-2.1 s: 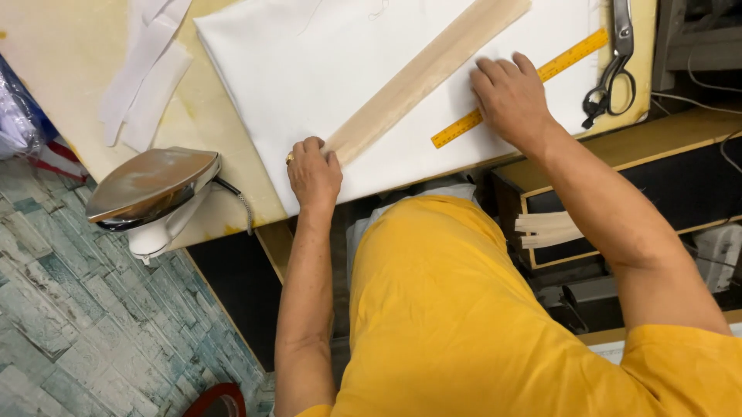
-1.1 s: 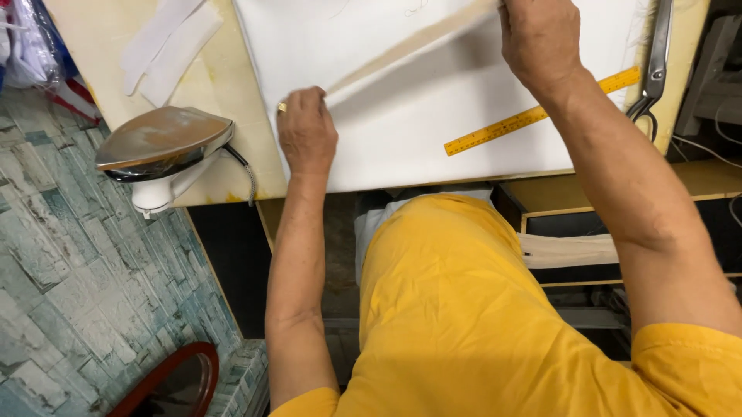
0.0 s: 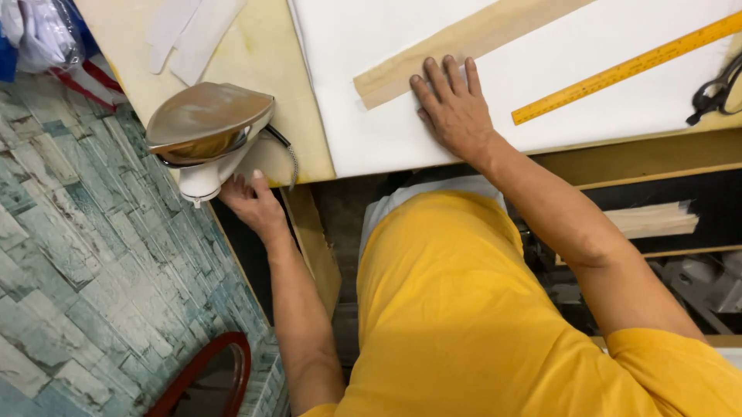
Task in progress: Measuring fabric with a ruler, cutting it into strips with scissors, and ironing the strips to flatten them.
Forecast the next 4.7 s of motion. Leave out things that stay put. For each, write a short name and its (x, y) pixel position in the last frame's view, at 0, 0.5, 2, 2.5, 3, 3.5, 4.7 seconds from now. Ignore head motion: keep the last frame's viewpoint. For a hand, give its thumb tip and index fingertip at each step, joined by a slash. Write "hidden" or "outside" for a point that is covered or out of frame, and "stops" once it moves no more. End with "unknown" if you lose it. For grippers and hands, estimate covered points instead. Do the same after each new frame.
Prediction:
white and chrome clothes iron: (209, 137) (264, 115) (367, 109) (383, 101) (429, 76) (482, 47) outside
yellow ruler: (632, 68) (632, 68) (632, 68) (632, 68) (632, 68) (632, 68) (623, 94)
left hand: (254, 176)/(225, 176) (266, 145)/(246, 155) (381, 135)/(345, 128) (394, 128)/(361, 123) (445, 105)/(407, 99) (499, 80)/(457, 78) (621, 26)/(583, 20)
right hand: (419, 109)/(414, 77) (418, 110)/(419, 72) (452, 75)/(460, 50) (478, 62)/(488, 34) (517, 39)/outside (587, 2)/outside (587, 128)/(586, 122)

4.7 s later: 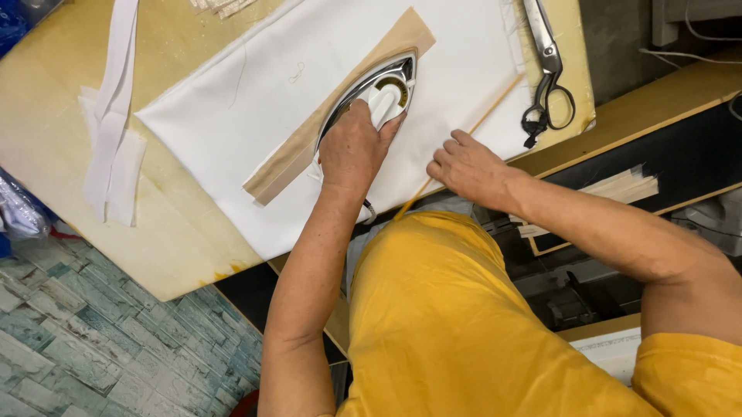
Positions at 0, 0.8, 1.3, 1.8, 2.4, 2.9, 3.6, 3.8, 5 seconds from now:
white and chrome clothes iron: (371, 104) (386, 88) (377, 94) (355, 117) (288, 197) (269, 215) (233, 247) (223, 260) (198, 278)
yellow ruler: (461, 141) (577, 86) (543, 32) (525, 35) (428, 52) (430, 45) (411, 62) (416, 61) (376, 97)
left hand: (399, 120)/(366, 125) (422, 99)/(382, 107) (417, 101)/(380, 112) (400, 121)/(363, 131) (318, 205)/(293, 221) (303, 214)/(281, 231) (274, 237)/(258, 250) (263, 248)/(249, 262) (242, 269)/(228, 279)
right hand: (445, 174)/(442, 170) (551, 88)/(557, 55) (535, 60)/(557, 48) (477, 47)/(476, 20) (399, 73)/(377, 64) (386, 110)/(376, 68) (338, 156)/(323, 123) (339, 153)/(329, 118) (292, 193)/(286, 160)

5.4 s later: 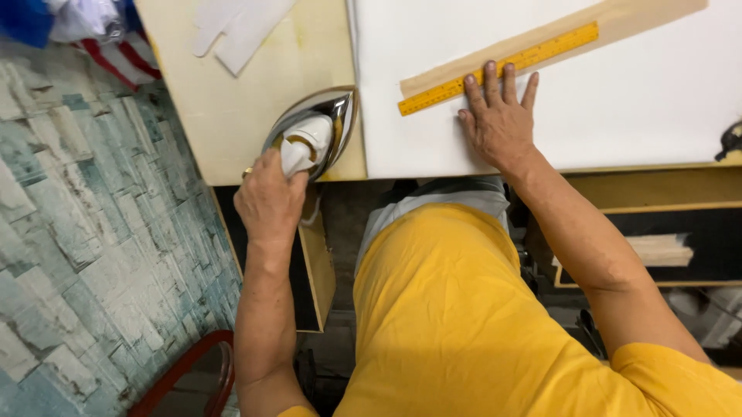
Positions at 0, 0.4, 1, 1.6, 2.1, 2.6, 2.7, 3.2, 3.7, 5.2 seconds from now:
white and chrome clothes iron: (311, 137) (275, 93) (281, 95) (261, 119) stops
yellow ruler: (500, 70) (499, 68) (495, 53) (498, 61) (503, 56) (492, 70) (493, 69) (495, 74) (493, 114) (543, 145)
narrow folded beige fabric strip: (554, 34) (554, 34) (554, 34) (554, 34) (554, 34) (554, 34) (554, 34) (554, 34) (554, 34) (667, 251)
left hand: (299, 170)/(278, 166) (255, 141)/(229, 133) (269, 146)/(265, 137) (453, 131)/(434, 95) (451, 132)/(437, 97) (433, 117)/(423, 88) (423, 112)/(418, 86) (411, 113)/(416, 86) (447, 107)/(446, 88) (559, 252)/(550, 251)
right hand: (460, 112)/(467, 73) (457, 116)/(467, 79) (459, 102)/(468, 59) (457, 109)/(467, 69) (464, 113)/(469, 73) (461, 116)/(466, 80) (459, 116)/(465, 80) (460, 121)/(468, 80) (523, 120)/(527, 94) (641, 242)/(639, 238)

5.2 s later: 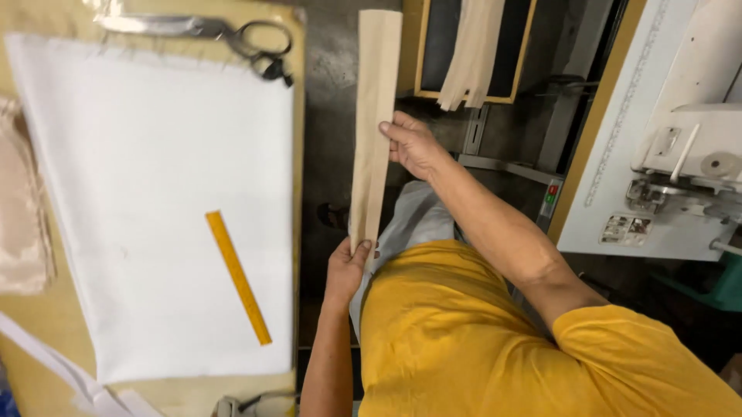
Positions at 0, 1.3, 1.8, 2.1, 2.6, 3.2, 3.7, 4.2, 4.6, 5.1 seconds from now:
yellow ruler: (239, 278) (239, 278) (239, 278) (239, 278) (212, 258) (133, 176) (139, 186) stops
narrow folded beige fabric strip: (373, 133) (472, 13) (407, 72) stops
wide notched beige fabric strip: (21, 208) (21, 208) (21, 208) (21, 208) (21, 208) outside outside outside (153, 265) (193, 249)
folded bunch of beige fabric pieces: hidden hidden hidden hidden hidden outside outside outside (62, 287) (132, 269)
left hand: (367, 242)/(370, 241) (373, 214)/(369, 216) (344, 214)/(339, 210) (228, 275)/(223, 268) (191, 305)/(186, 304) (51, 254)/(33, 243) (87, 237)/(55, 239) outside (99, 358)/(91, 344) (199, 336)/(210, 325)
right hand: (381, 126)/(379, 121) (479, 54)/(487, 47) (429, 139)/(434, 135) (275, 181)/(286, 169) (84, 169)/(93, 161) outside outside outside (92, 230)/(94, 224) (139, 235)/(104, 227)

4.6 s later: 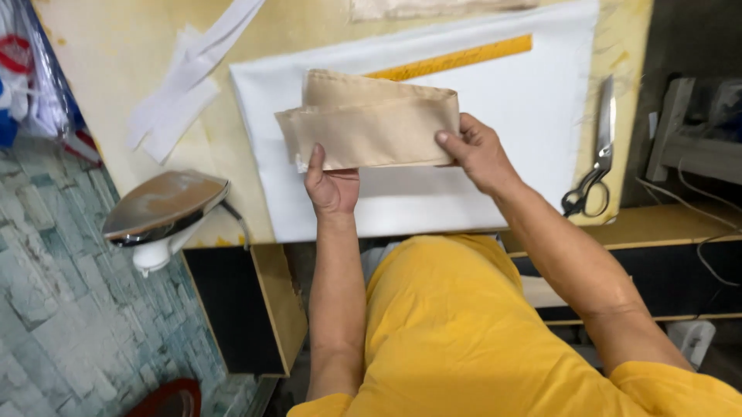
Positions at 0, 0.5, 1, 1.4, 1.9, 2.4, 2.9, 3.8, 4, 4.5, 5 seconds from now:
wide notched beige fabric strip: (371, 133) (396, 148) (404, 140) (403, 149) (494, 126) (462, 132) (456, 131) (457, 136) (460, 137) (474, 139) (432, 149)
folded bunch of beige fabric pieces: (371, 93) (379, 131) (372, 130) (361, 152) (381, 150) (369, 150) outside (366, 11) stops
left hand: (316, 143)/(320, 125) (309, 184)/(312, 182) (309, 181)/(306, 177) (310, 183)/(304, 178) (360, 179)/(350, 161) (426, 148)/(425, 138) outside (405, 71)/(394, 48) (325, 165)/(303, 155) (303, 179)/(303, 181) (237, 229)/(215, 236)
right hand: (445, 134)/(443, 126) (436, 162)/(448, 143) (335, 183)/(342, 172) (404, 160)/(402, 150) (604, 122)/(600, 122) (599, 122)/(595, 123) (635, 99)/(602, 119) (604, 133)/(595, 137) (606, 131)/(603, 139) (605, 132)/(597, 132) (546, 133)/(549, 133)

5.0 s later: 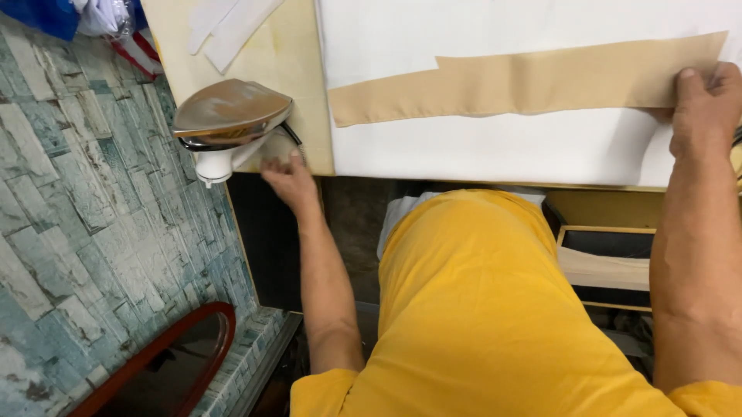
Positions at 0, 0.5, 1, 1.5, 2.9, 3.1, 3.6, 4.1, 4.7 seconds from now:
white and chrome clothes iron: (231, 124) (248, 95) (351, 109) (499, 107) (659, 94) (597, 95) (438, 109) (336, 116) (413, 106)
wide notched beige fabric strip: (522, 83) (510, 86) (529, 80) (552, 73) (516, 80) stops
left hand: (293, 152)/(269, 157) (232, 140)/(223, 136) (360, 138)/(335, 118) (501, 145)/(463, 127) (678, 120)/(622, 110) (614, 123)/(561, 117) (446, 136)/(408, 130) (351, 140)/(316, 131) (429, 141)/(392, 125)
right hand: (690, 67)/(694, 67) (705, 77)/(699, 81) unknown

